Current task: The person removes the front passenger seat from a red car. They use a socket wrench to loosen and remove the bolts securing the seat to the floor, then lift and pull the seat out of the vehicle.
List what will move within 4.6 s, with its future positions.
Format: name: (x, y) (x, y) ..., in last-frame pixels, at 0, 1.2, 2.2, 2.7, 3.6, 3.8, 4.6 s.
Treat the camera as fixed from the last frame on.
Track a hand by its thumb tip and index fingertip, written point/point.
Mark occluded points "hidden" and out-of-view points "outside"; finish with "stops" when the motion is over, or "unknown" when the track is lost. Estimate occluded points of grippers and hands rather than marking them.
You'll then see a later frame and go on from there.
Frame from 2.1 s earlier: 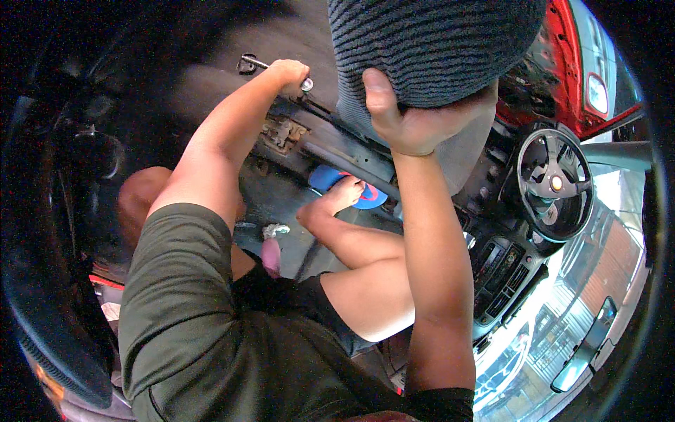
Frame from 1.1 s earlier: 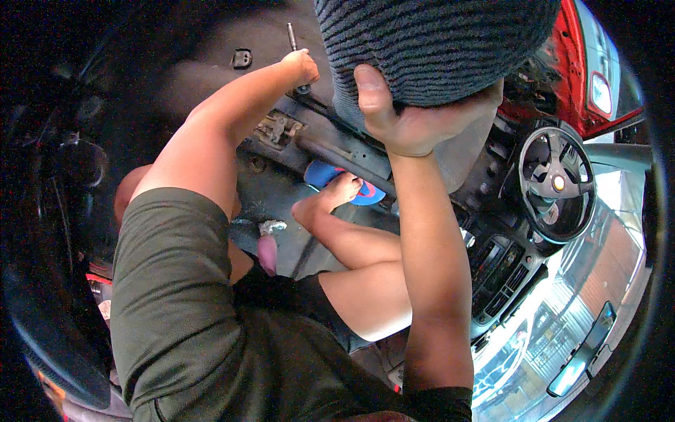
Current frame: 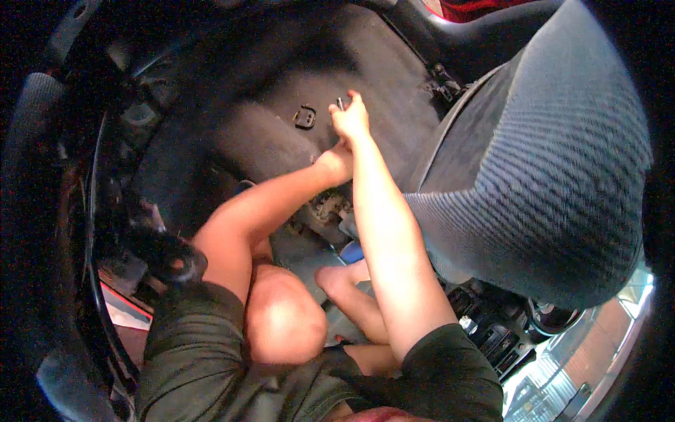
metal ratchet socket wrench: (344, 124) (384, 146) (348, 147) (392, 154) (383, 152) (373, 147) (389, 152)
left hand: (356, 164)/(366, 150) (411, 120)/(412, 124) (329, 107)/(338, 114) (286, 112)/(283, 103) (386, 142)/(390, 138) (378, 132)/(378, 128) (347, 126)/(351, 100)
right hand: (336, 102)/(348, 97) (375, 146)/(368, 157) (342, 154)/(351, 159) (372, 151)/(369, 160) (360, 161)/(363, 166) (359, 149)/(364, 157) (385, 143)/(371, 156)

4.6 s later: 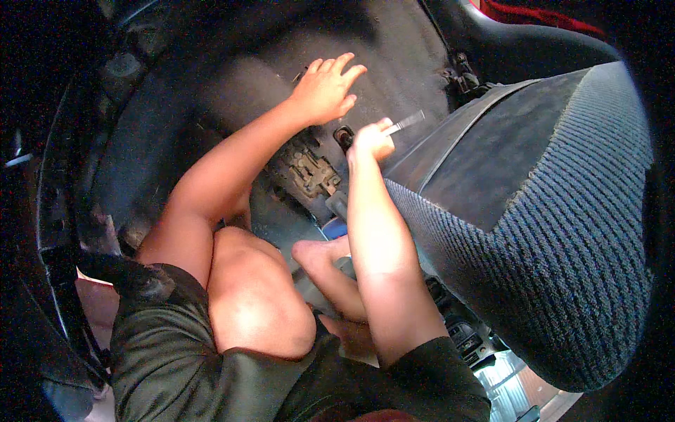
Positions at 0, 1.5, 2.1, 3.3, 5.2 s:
metal ratchet socket wrench: (390, 130) (350, 114) (386, 119) (379, 120) (398, 132)
left hand: (351, 96)/(361, 69) (342, 63)/(346, 81) (415, 88)/(414, 87) (411, 88)/(412, 92) (358, 77)/(356, 74)
right hand: (388, 119)/(369, 129) (346, 124)/(353, 127) (374, 110)/(373, 124) (369, 109)/(370, 125) (392, 120)/(377, 129)

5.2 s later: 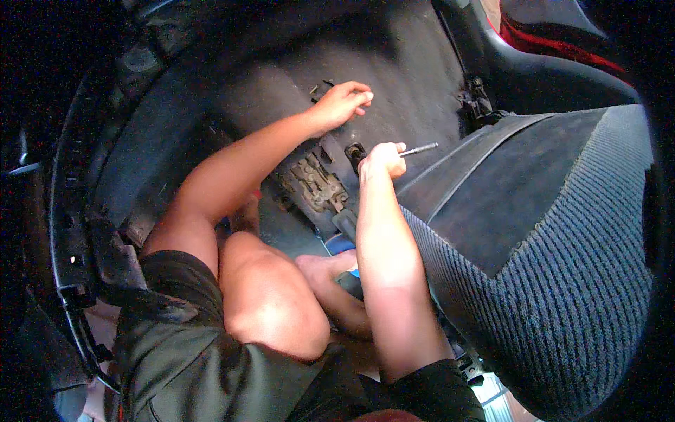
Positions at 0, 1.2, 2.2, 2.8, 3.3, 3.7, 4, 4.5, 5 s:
metal ratchet socket wrench: (406, 153) (345, 135) (360, 134) (384, 132) (368, 131) (334, 145) (401, 144) (369, 131) (393, 130)
left hand: (373, 96)/(370, 92) (332, 92)/(337, 101) (359, 95)/(360, 97) (399, 112)/(400, 96) (375, 93)/(377, 96) (312, 115)/(314, 113) (404, 108)/(398, 94) (373, 90)/(377, 99) (370, 95)/(368, 86)
right hand: (401, 141)/(386, 148) (351, 150)/(354, 147) (351, 137)/(359, 145) (377, 127)/(372, 146) (358, 132)/(362, 145) (342, 139)/(352, 150) (393, 138)/(380, 148) (355, 135)/(362, 144) (383, 128)/(375, 144)

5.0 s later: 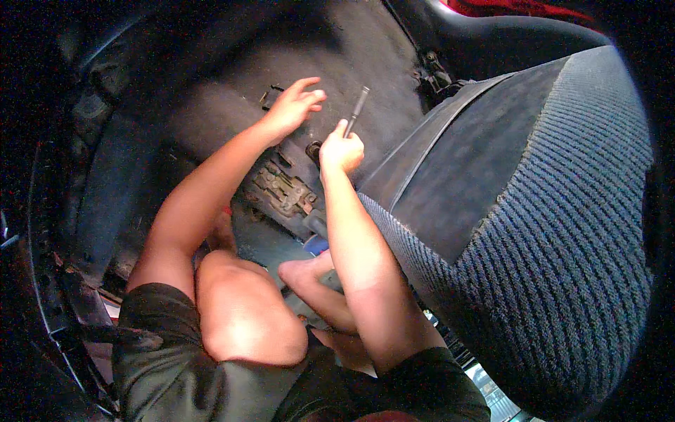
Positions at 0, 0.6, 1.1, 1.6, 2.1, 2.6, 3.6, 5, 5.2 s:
metal ratchet socket wrench: (351, 122) (330, 126) (324, 131) (353, 132) (303, 145) (358, 136) (354, 128) (358, 136) (337, 121)
left hand: (320, 92)/(318, 83) (340, 83)/(343, 95) (316, 105)/(322, 98) (378, 102)/(378, 96) (278, 118)/(279, 120) (386, 107)/(386, 105) (370, 95)/(367, 91) (383, 112)/(383, 100) (349, 93)/(344, 86)
right hand: (340, 123)/(336, 139) (315, 133)/(322, 143) (323, 131)/(330, 147) (338, 125)/(341, 141) (305, 147)/(317, 152) (348, 129)/(342, 142) (344, 126)/(345, 142) (349, 127)/(346, 143) (328, 122)/(333, 139)

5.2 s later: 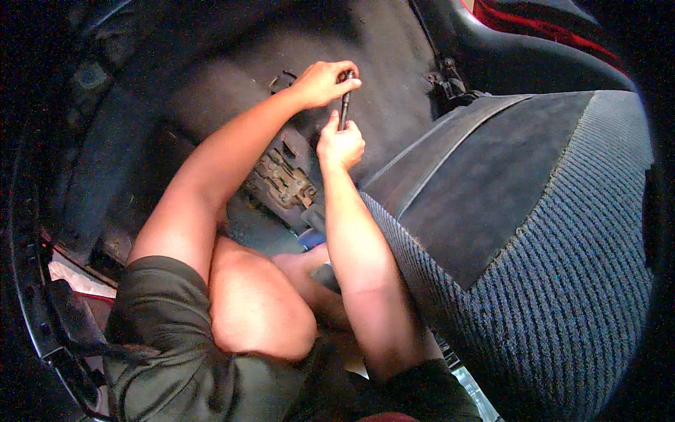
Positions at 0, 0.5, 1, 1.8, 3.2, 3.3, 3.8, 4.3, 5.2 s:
metal ratchet socket wrench: (344, 113) (303, 138) (367, 135) (307, 135) (327, 110) (352, 112) (338, 121) (307, 137) (341, 114)
left hand: (358, 85)/(354, 77) (282, 114)/(274, 109) (392, 115)/(394, 101) (292, 114)/(282, 106) (327, 84)/(322, 67) (363, 89)/(362, 71) (350, 89)/(338, 84) (286, 112)/(283, 99) (338, 119)/(346, 85)
right hand: (334, 114)/(338, 131) (310, 136)/(320, 142) (358, 128)/(352, 141) (313, 137)/(321, 139) (323, 121)/(331, 132) (340, 120)/(341, 135) (328, 127)/(333, 141) (312, 133)/(322, 141) (330, 125)/(334, 133)

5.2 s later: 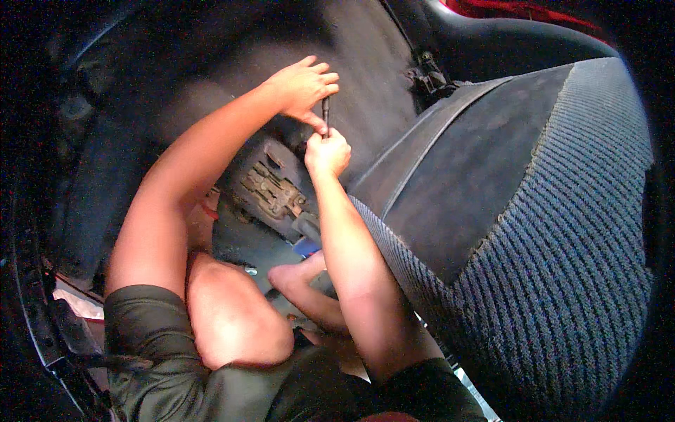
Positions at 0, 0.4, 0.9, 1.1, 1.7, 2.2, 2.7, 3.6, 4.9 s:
metal ratchet socket wrench: (326, 119) (288, 154) (348, 136) (333, 126) (291, 150) (353, 132) (320, 119) (355, 131) (317, 121)
left hand: (323, 124)/(328, 89) (268, 154)/(258, 137) (372, 117)/(378, 101) (356, 100)/(350, 90) (264, 130)/(255, 123) (377, 105)/(375, 100) (328, 87)/(320, 81) (374, 113)/(377, 95) (322, 99)/(322, 82)
right hand: (316, 130)/(322, 138) (290, 148)/(303, 157) (337, 133)/(334, 146) (328, 126)/(327, 142) (296, 148)/(305, 153) (341, 129)/(335, 144) (310, 128)/(315, 141) (344, 128)/(338, 142) (314, 130)/(321, 139)

